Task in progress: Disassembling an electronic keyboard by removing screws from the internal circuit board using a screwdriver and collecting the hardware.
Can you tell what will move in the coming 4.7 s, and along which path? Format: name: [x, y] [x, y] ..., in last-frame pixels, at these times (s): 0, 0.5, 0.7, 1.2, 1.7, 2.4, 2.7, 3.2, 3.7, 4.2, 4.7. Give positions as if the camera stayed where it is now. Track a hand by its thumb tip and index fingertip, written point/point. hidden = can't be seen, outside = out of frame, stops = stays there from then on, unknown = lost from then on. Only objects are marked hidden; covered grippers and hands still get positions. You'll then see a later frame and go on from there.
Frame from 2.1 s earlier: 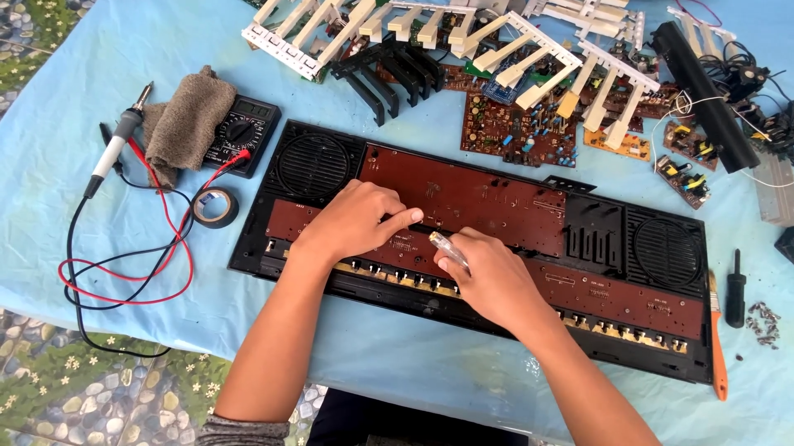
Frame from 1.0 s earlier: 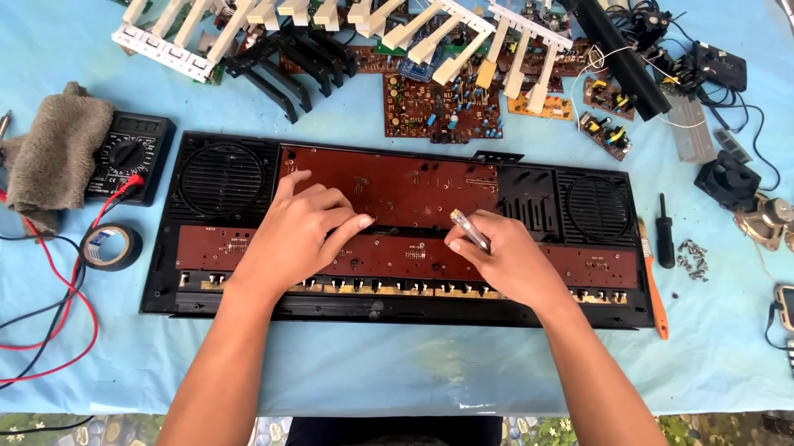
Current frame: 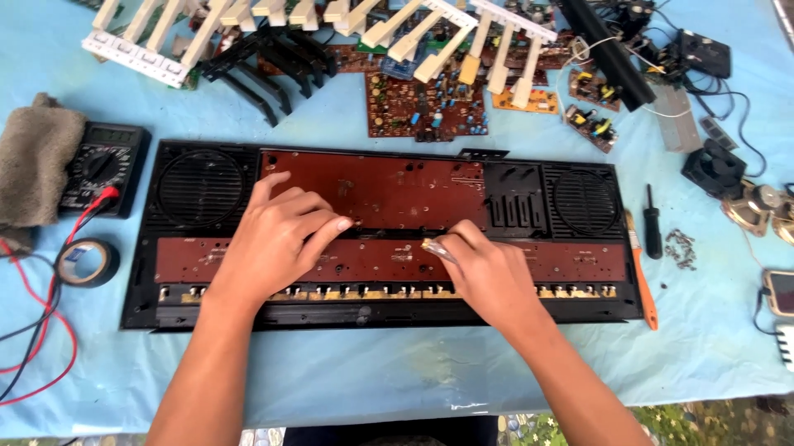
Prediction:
clear-handled tester screwdriver: [440, 251] [446, 245] [567, 224] [565, 245] [548, 252] [545, 252] [541, 250] [673, 245] [660, 276] [642, 278] [642, 272]
left hand: [348, 221]/[337, 230] [340, 221]/[336, 228] [339, 222]/[336, 227] [342, 224]/[339, 228] [342, 224]/[339, 229] [345, 227]/[341, 230] [341, 225]/[342, 229] [339, 228]/[339, 230] [341, 232]/[341, 228] [348, 236]/[349, 227] [413, 325]/[438, 241]
right hand: [441, 248]/[445, 252] [458, 246]/[459, 241] [544, 222]/[540, 231] [550, 245]/[551, 247] [543, 253]/[551, 247] [537, 255]/[550, 251] [538, 255]/[547, 245] [652, 243]/[672, 258] [642, 273]/[656, 290] [630, 279]/[636, 286] [630, 274]/[625, 274]

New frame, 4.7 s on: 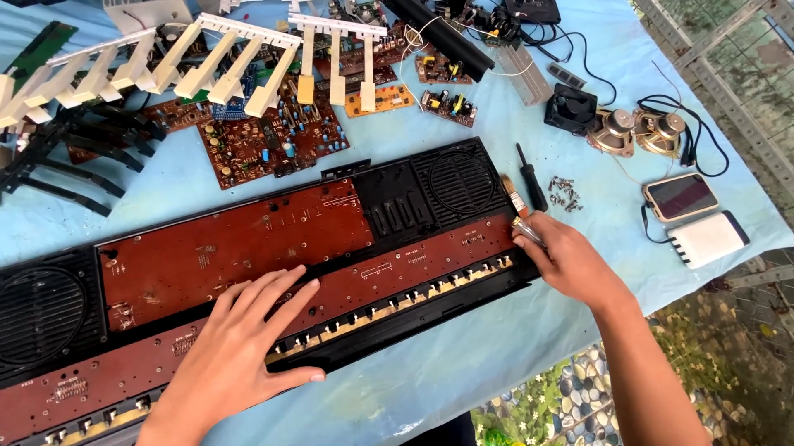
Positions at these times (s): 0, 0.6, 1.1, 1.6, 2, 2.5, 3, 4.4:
clear-handled tester screwdriver: [528, 233] [533, 236] [536, 229] [501, 224] [501, 230] [506, 238] [574, 210] [564, 222]
right hand: [518, 239]/[517, 240] [522, 242]/[520, 244] [518, 234]/[529, 247] [500, 234]/[518, 241] [501, 239]/[512, 237] [500, 242]/[517, 248] [562, 211]/[546, 211] [572, 226]/[596, 203]

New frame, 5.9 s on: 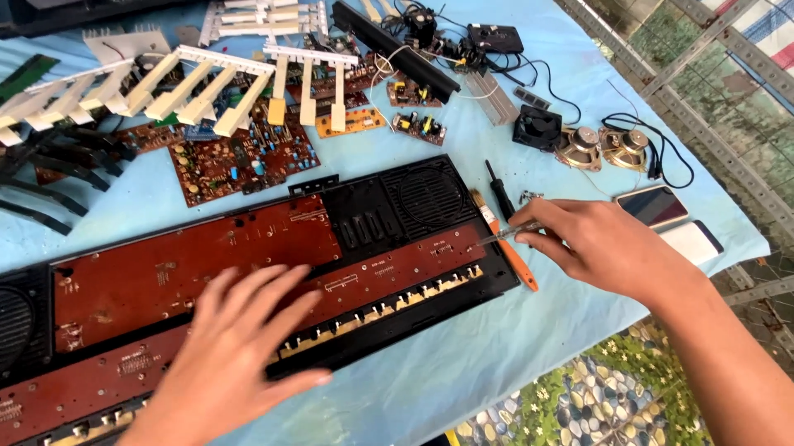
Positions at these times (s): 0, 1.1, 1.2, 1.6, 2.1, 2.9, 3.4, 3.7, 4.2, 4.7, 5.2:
clear-handled tester screwdriver: [515, 233] [532, 229] [529, 231] [525, 237] [519, 238] [507, 248] [509, 259] [508, 252] [519, 244] [506, 250] [506, 258]
left hand: [332, 382]/[320, 290] [463, 246]/[460, 252] [458, 244]/[461, 253] [467, 250]/[462, 256] [462, 244]/[467, 250] [463, 244]/[458, 254] [467, 246]/[461, 255] stops
right hand: [524, 242]/[516, 229] [541, 241]/[539, 224] [536, 241]/[534, 224] [535, 246]/[533, 233] [531, 246]/[530, 234] [516, 253]/[550, 256] [516, 267]/[535, 272] [519, 258]/[534, 261] [520, 257]/[526, 244] [519, 251]/[532, 257] [515, 264]/[525, 264]

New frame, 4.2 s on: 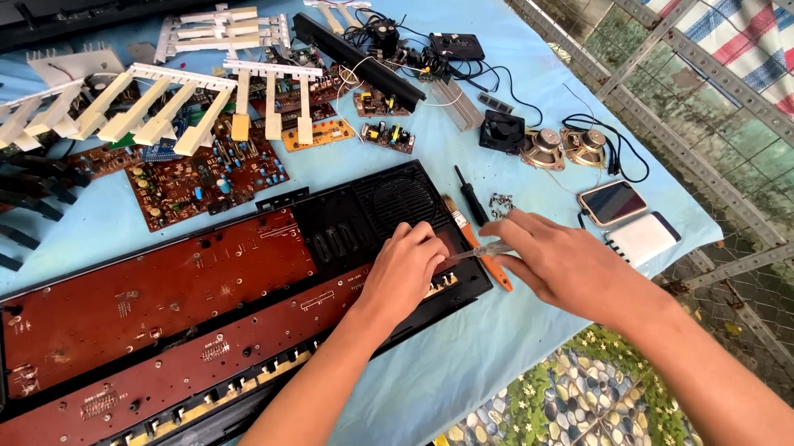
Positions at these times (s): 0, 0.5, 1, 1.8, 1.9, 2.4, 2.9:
clear-handled tester screwdriver: [493, 249] [481, 256] [481, 263] [487, 269] [488, 268] [503, 255] [593, 306]
left hand: [441, 253]/[440, 262] [439, 253]/[441, 261] [442, 255]/[442, 261] [440, 248]/[442, 259] [436, 250]/[442, 258] [437, 251]/[445, 255] [480, 280]/[464, 278]
right hand: [494, 261]/[499, 249] [492, 256]/[505, 260] [490, 268]/[500, 268] [491, 280]/[499, 270] [499, 278]/[511, 278] [505, 268]/[514, 263] [574, 301]/[561, 310]

